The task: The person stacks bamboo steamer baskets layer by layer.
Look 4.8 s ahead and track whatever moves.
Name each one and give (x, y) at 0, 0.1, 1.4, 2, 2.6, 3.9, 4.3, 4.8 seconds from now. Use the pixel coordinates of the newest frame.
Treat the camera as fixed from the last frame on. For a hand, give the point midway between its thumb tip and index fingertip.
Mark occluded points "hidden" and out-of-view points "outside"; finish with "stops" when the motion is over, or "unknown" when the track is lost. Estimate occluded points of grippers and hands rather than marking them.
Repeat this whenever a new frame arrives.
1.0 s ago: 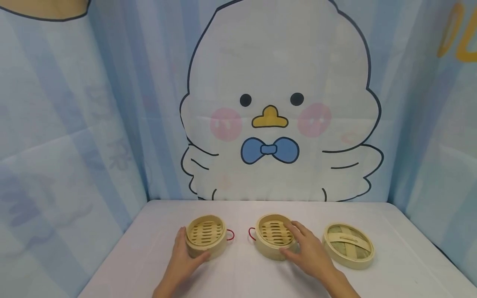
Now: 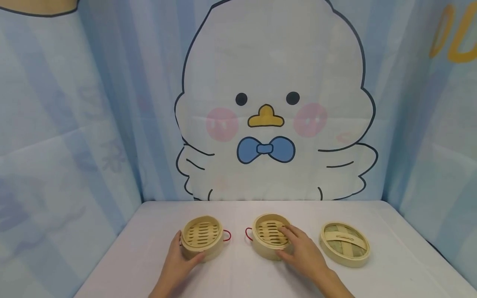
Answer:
bamboo steamer basket with red handles: (272, 235) (272, 235) (271, 234) (267, 231) (259, 228) (233, 216) (225, 217) (212, 219)
right hand: (278, 240) (278, 242) (277, 243) (274, 239) (267, 236) (240, 224) (230, 224) (217, 226)

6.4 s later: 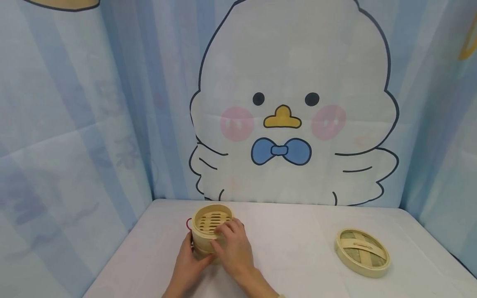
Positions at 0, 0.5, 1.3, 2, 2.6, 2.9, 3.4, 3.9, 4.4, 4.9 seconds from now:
left hand: (205, 239) (206, 239) (202, 238) (203, 231) (205, 228) stops
right hand: (215, 235) (215, 235) (236, 232) (283, 233) (314, 232) (322, 233) (333, 239) (345, 240) (351, 240) (349, 244)

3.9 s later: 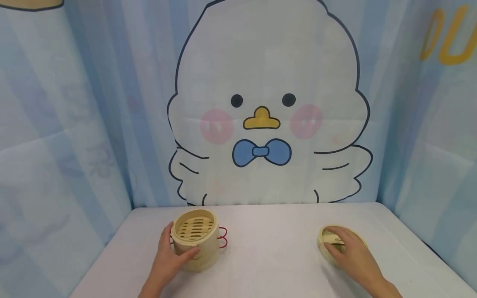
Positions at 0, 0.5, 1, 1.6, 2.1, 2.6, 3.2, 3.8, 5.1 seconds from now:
woven bamboo steamer lid: (343, 248) (343, 248) (343, 248) (343, 248) (343, 247) (343, 247) (343, 247) (340, 244) (313, 233)
right hand: (326, 236) (332, 235) (330, 240) (335, 241) (340, 241) (340, 240) (340, 240) (338, 237) (314, 225)

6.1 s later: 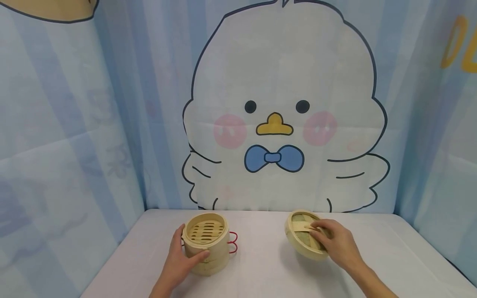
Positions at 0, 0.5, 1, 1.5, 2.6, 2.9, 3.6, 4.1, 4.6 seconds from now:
woven bamboo steamer lid: (309, 233) (297, 230) (287, 225) (274, 222) (246, 216) (239, 216) (224, 217) (216, 219) (210, 221)
right hand: (312, 228) (302, 223) (292, 219) (278, 216) (250, 210) (243, 210) (228, 211) (220, 212) (215, 214)

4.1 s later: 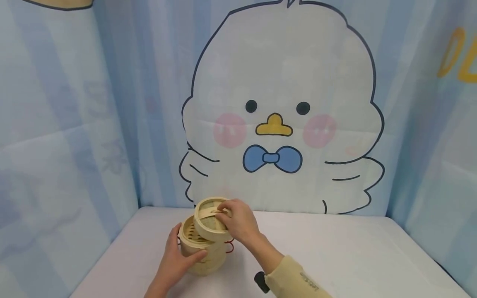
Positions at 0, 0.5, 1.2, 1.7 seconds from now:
woven bamboo steamer lid: (215, 219) (208, 220) (201, 224) (200, 225)
right hand: (219, 212) (213, 214) (205, 217) (202, 217)

